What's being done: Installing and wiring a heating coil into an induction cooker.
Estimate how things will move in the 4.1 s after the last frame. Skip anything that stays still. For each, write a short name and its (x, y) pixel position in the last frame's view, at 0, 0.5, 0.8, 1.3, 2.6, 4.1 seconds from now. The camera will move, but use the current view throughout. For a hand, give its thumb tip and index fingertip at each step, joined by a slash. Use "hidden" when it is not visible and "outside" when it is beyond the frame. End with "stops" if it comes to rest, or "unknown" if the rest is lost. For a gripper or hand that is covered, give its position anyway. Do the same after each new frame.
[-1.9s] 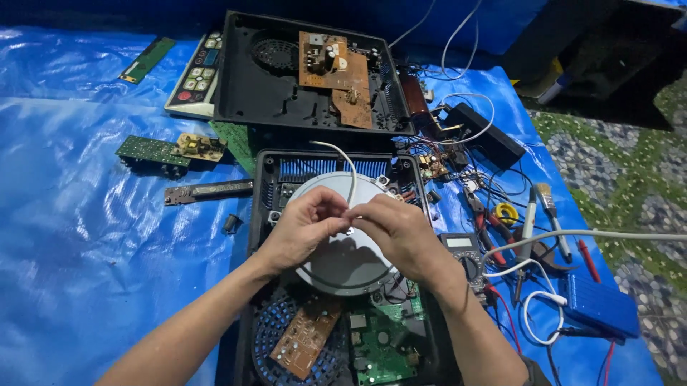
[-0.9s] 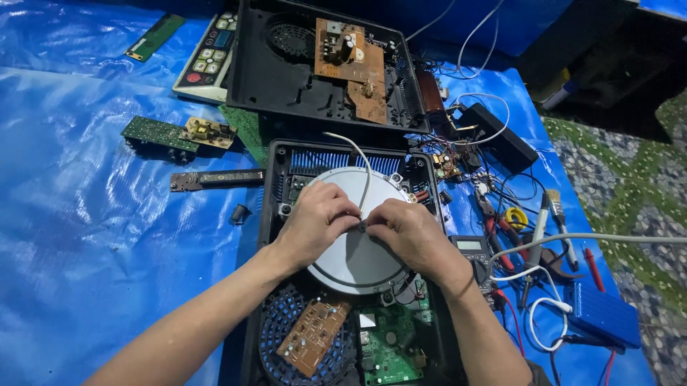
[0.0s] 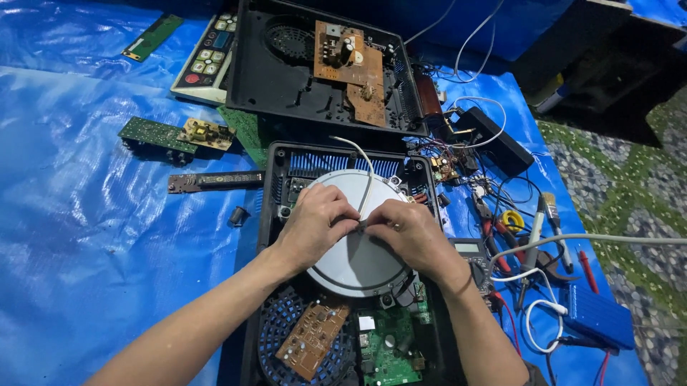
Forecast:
screwdriver with clear handle: hidden (380, 224) (382, 217) (392, 220) (398, 215) (392, 218)
right hand: (371, 229)/(367, 228) (365, 234)/(366, 235) (363, 234)/(370, 234) (366, 239)/(378, 229) (403, 200)/(399, 209) (389, 216)/(384, 195)

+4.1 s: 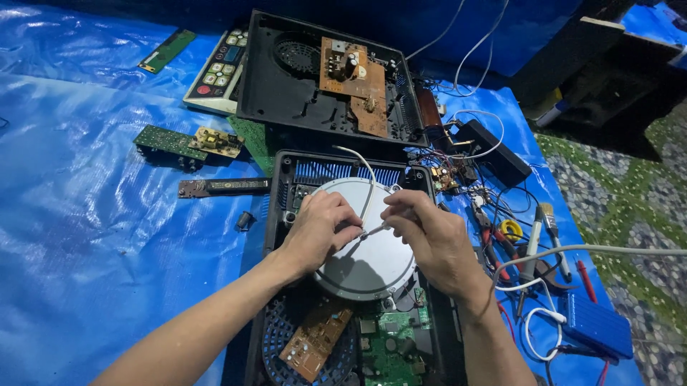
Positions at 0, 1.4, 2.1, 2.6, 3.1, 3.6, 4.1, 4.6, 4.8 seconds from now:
screwdriver with clear handle: (393, 221) (389, 218) (393, 218) (389, 217) (388, 221) (391, 219) (389, 218) (407, 210) (399, 201)
right hand: (391, 219)/(385, 199) (391, 210)/(390, 192) (393, 204)/(400, 204) (394, 212)/(388, 200) (399, 215)/(386, 208) (393, 207)/(384, 202) (396, 205)/(391, 201) (431, 194)/(428, 174) (425, 185)/(412, 175)

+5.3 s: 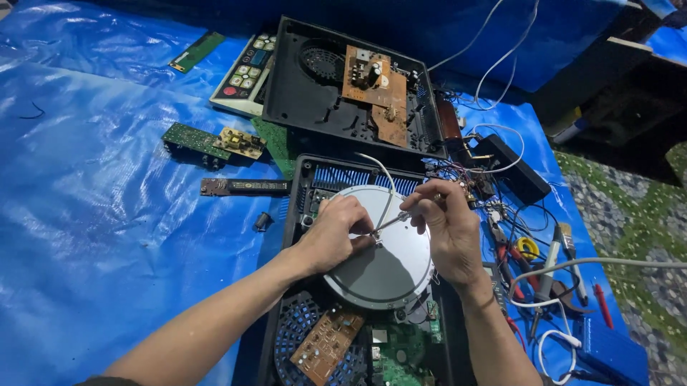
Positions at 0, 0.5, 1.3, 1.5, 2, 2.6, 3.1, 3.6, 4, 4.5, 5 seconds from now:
screwdriver with clear handle: (409, 213) (392, 202) (392, 204) (392, 208) (393, 205) (391, 202) (389, 205) (395, 208) (445, 225) (423, 224) (421, 227)
right hand: (428, 197)/(417, 189) (395, 193)/(390, 162) (387, 188)/(394, 185) (390, 190)/(391, 160) (395, 187)/(397, 178) (395, 180)/(394, 173) (388, 186)/(387, 189) (398, 185)/(396, 190) (475, 200)/(467, 204) (443, 203)/(436, 209) (428, 210)/(426, 199)

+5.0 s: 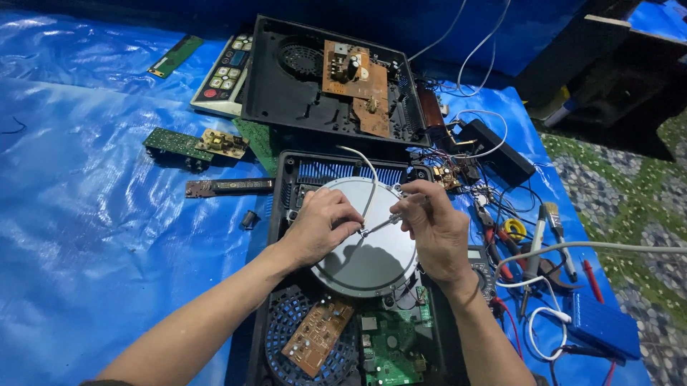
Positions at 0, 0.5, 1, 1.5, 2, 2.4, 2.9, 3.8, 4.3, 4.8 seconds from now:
screwdriver with clear handle: (398, 216) (392, 218) (387, 215) (402, 209) (422, 203) (435, 206) (454, 228) (408, 219) (390, 213) (391, 211)
short white sleeved wire: (375, 175) (373, 174) (373, 174) (376, 176) (414, 182) (414, 232) (398, 243) (315, 177) (316, 176) (313, 183)
left hand: (361, 228)/(359, 224) (360, 228)/(358, 224) (361, 228)/(359, 224) (362, 229)/(362, 223) (365, 240)/(370, 223) (369, 246)/(369, 230) (371, 235)/(368, 231) (361, 218)/(356, 221) (351, 206)/(344, 204) (293, 178)/(297, 166)
right hand: (405, 198)/(403, 188) (389, 205)/(393, 196) (385, 210)/(381, 201) (412, 195)/(412, 189) (442, 183)/(441, 181) (457, 190)/(454, 185) (477, 215)/(489, 212) (418, 200)/(416, 196) (396, 201)/(398, 196) (403, 195)/(404, 192)

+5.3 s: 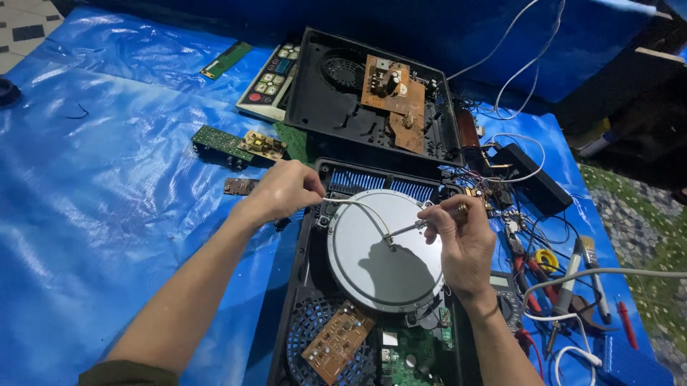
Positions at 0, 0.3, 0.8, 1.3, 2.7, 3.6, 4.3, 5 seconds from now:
screwdriver with clear handle: (425, 222) (425, 222) (426, 223) (426, 223) (456, 257) (462, 254) (457, 260) (457, 262)
short white sleeved wire: (357, 203) (365, 197) (367, 195) (362, 197) (372, 194) stops
left hand: (316, 200)/(320, 200) (330, 201)/(337, 199) (328, 205)/(336, 204) (319, 205)/(325, 209) (392, 321)/(397, 292) (397, 310)/(402, 289) (360, 223)/(362, 208) (339, 211)/(344, 201)
right hand: (438, 208)/(441, 204) (440, 207)/(442, 203) (439, 207)/(442, 204) (439, 208)/(441, 204) (439, 262)/(443, 250) (444, 259)/(450, 247) (438, 266)/(445, 254) (440, 265)/(448, 255)

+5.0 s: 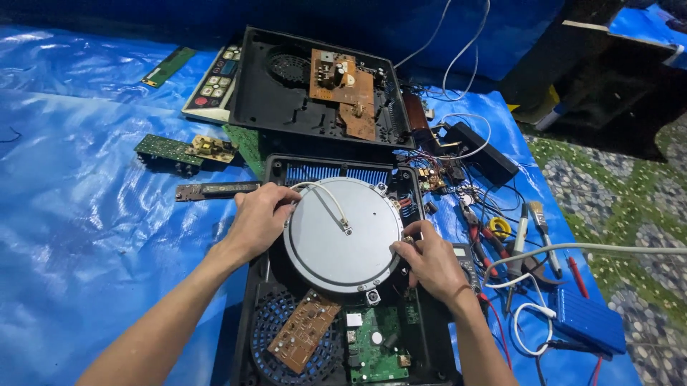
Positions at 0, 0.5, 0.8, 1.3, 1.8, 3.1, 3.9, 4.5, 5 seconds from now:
screwdriver with clear handle: (411, 241) (412, 242) (414, 243) (412, 245) (411, 245) (416, 168) stops
left hand: (294, 207)/(299, 196) (288, 207)/(295, 199) (278, 224)/(292, 215) (282, 227)/(291, 216) (286, 232)/(288, 216) (319, 232)/(309, 189) stops
right hand: (395, 246)/(404, 236) (398, 249)/(407, 238) (399, 250)/(410, 239) (398, 252)/(409, 240) (399, 249)/(408, 239) (431, 143)/(426, 144) (427, 148)/(423, 148) (424, 141)/(419, 144) (430, 136)/(412, 145)

